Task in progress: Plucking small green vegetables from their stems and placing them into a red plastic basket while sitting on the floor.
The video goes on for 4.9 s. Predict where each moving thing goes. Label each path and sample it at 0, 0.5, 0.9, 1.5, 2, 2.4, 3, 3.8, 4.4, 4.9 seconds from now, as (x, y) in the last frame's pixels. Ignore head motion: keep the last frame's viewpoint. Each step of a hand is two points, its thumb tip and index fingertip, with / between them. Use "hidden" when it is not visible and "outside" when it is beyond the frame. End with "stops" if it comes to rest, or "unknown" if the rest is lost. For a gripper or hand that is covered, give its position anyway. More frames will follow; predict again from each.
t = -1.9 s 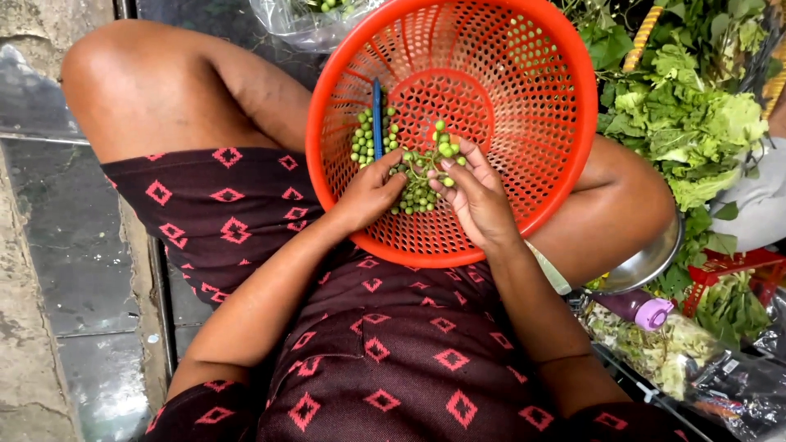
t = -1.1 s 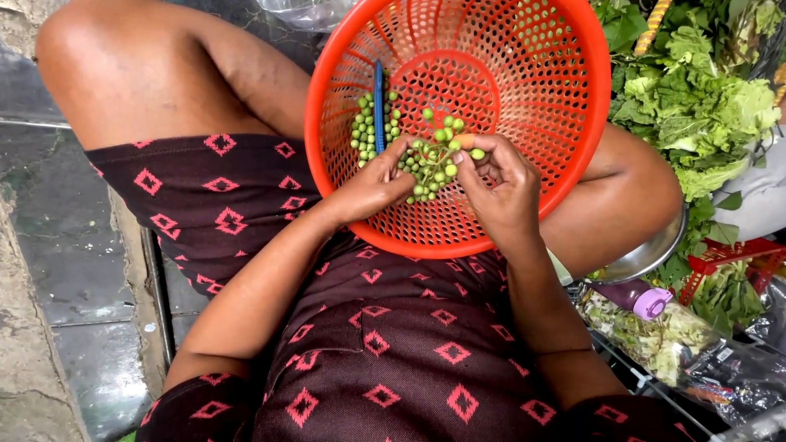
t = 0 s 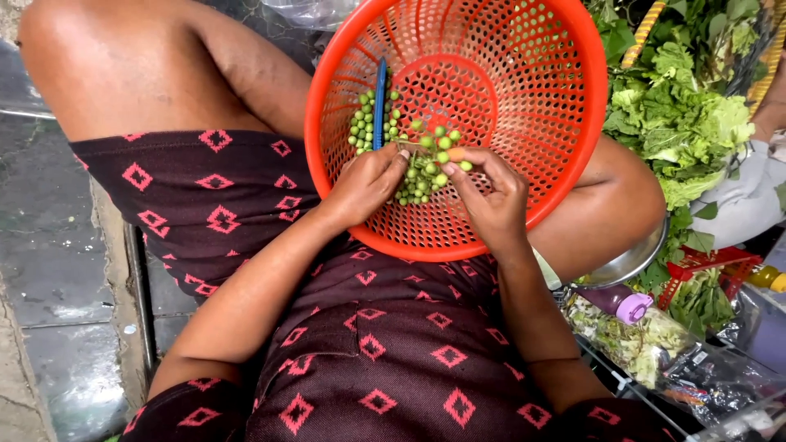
sprig of small green pea eggplants: (432, 147) (422, 154) (423, 146) (427, 144) (432, 154) (433, 159) (434, 165) (433, 168) (431, 172) (429, 175)
left hand: (402, 154)/(418, 146) (401, 144)/(419, 147) (406, 154)/(421, 146) (409, 155)/(413, 159) (414, 170)/(415, 169) (415, 173)/(422, 163) (415, 175)/(424, 160) (412, 183)/(420, 169) (415, 186)/(419, 171) (414, 191)/(418, 176)
right hand: (451, 166)/(451, 155) (478, 169)/(478, 154) (433, 159)/(434, 145) (437, 167)/(445, 151) (436, 169)/(444, 179) (441, 179)/(448, 200) (437, 193)/(432, 215) (447, 176)/(459, 195) (437, 220)/(433, 239) (430, 181)/(443, 185)

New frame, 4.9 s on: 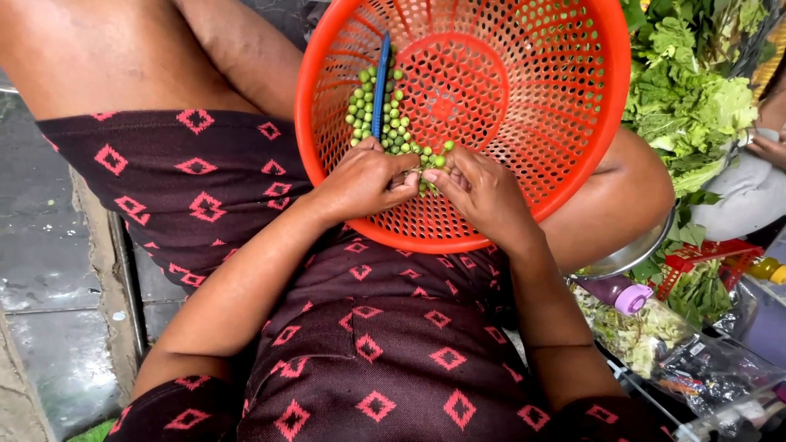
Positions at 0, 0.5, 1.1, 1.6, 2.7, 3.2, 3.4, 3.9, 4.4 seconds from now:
sprig of small green pea eggplants: (431, 165) (432, 169) (431, 170) (428, 175) (433, 183) (431, 187) (430, 185) (424, 170) (415, 161)
small pea eggplant twig: hidden hidden hidden hidden hidden hidden hidden (514, 149) (463, 179)
left hand: (415, 181)/(419, 164) (414, 183)/(422, 166) (415, 184)/(413, 182) (418, 189)/(409, 188) (423, 178)/(404, 198) (420, 179)/(412, 209) (419, 178)/(409, 208) (419, 167)/(409, 206) (420, 160)/(406, 197)
right hand: (432, 172)/(446, 175) (462, 169)/(453, 192) (462, 178)/(455, 201) (439, 166)/(455, 198) (452, 170)/(449, 162) (483, 162)/(473, 146) (449, 201)/(454, 155) (524, 151)/(515, 146) (465, 188)/(461, 171)

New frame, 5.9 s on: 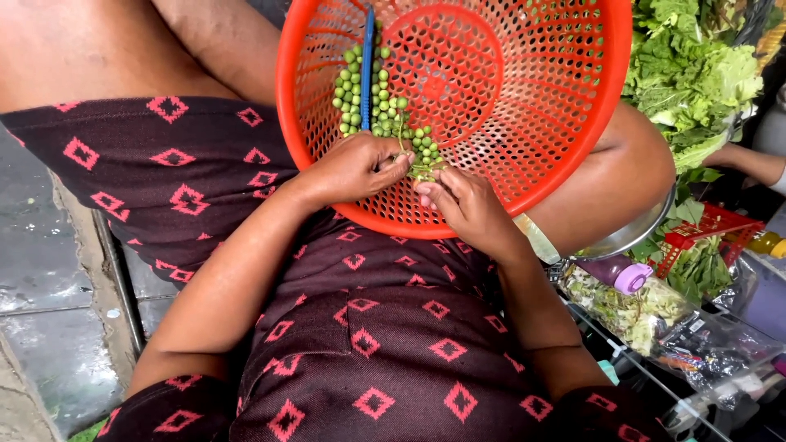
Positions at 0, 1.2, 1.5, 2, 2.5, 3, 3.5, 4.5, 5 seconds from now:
sprig of small green pea eggplants: (411, 153) (404, 140) (409, 143) (415, 144) (410, 137) (403, 129) stops
left hand: (411, 154)/(399, 177) (395, 153)/(371, 184) (385, 156)/(366, 179) (387, 146)/(374, 171) (391, 139)/(382, 165) (396, 137)/(386, 174) (390, 142)/(377, 179) (384, 126)/(367, 165) (382, 124)/(368, 165)
right hand: (422, 185)/(421, 192) (707, 96)/(751, 77) (423, 160)/(411, 153) (779, 231)/outside (709, 195)/(691, 187) (638, 240)/(682, 239) (624, 234)/(677, 236) (433, 155)/(417, 183) (404, 153)/(407, 151)

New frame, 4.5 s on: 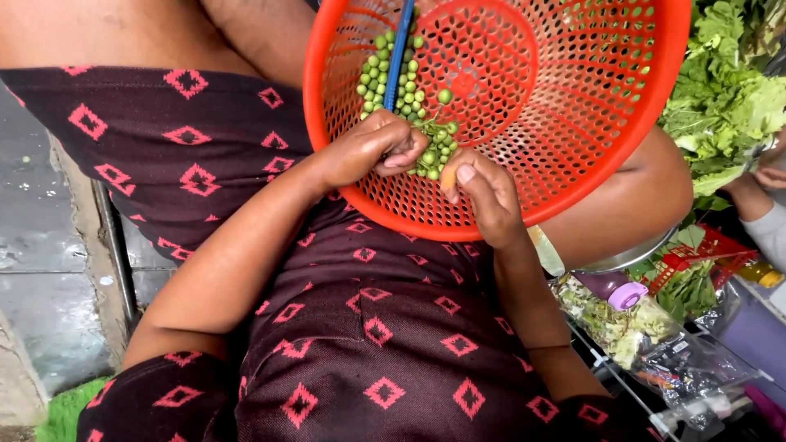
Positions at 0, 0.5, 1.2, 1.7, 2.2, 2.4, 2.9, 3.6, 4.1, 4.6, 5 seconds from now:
left hand: (414, 127)/(391, 167) (411, 125)/(391, 166) (408, 119)/(391, 161) (405, 120)/(385, 157) (405, 123)/(385, 155) (402, 120)/(382, 155) (403, 123)/(381, 155) (402, 120)/(382, 154) (402, 131)/(380, 159) (399, 137)/(378, 156) (397, 136)/(377, 155)
right hand: (461, 164)/(440, 190) (430, 157)/(434, 156) (423, 186)/(419, 190) (432, 155)/(423, 157) (419, 176)/(423, 173) (425, 175)/(420, 177) (408, 173)/(416, 166) (440, 133)/(430, 127) (445, 150)/(438, 131) (442, 160)/(428, 156) (421, 151)/(411, 126)

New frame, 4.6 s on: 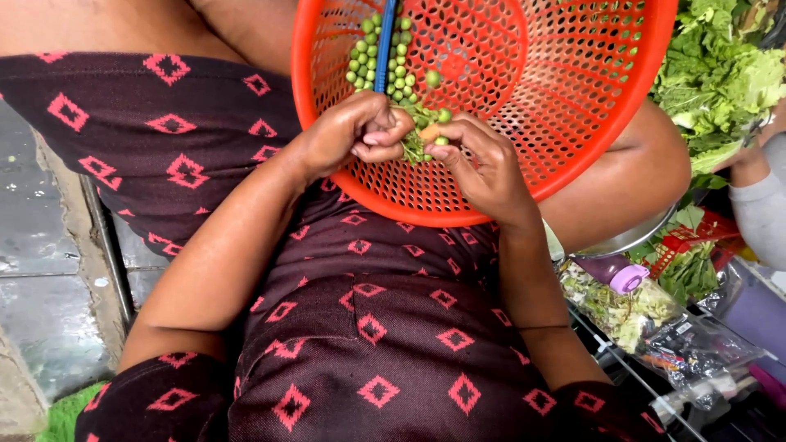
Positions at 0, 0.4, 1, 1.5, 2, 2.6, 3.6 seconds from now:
sprig of small green pea eggplants: (420, 124) (420, 124) (423, 126) (422, 130) (415, 128) (435, 136) outside
left hand: (391, 120)/(371, 139) (389, 119)/(369, 138) (398, 126)/(374, 146) (395, 119)/(373, 143) (390, 122)/(367, 140) (411, 129)/(393, 163) (411, 162)/(453, 164)
right hand: (436, 141)/(422, 138) (415, 134)/(404, 108) (426, 150)/(404, 127) (468, 96)/(430, 87) (488, 92)/(476, 133) (411, 164)/(418, 109) outside

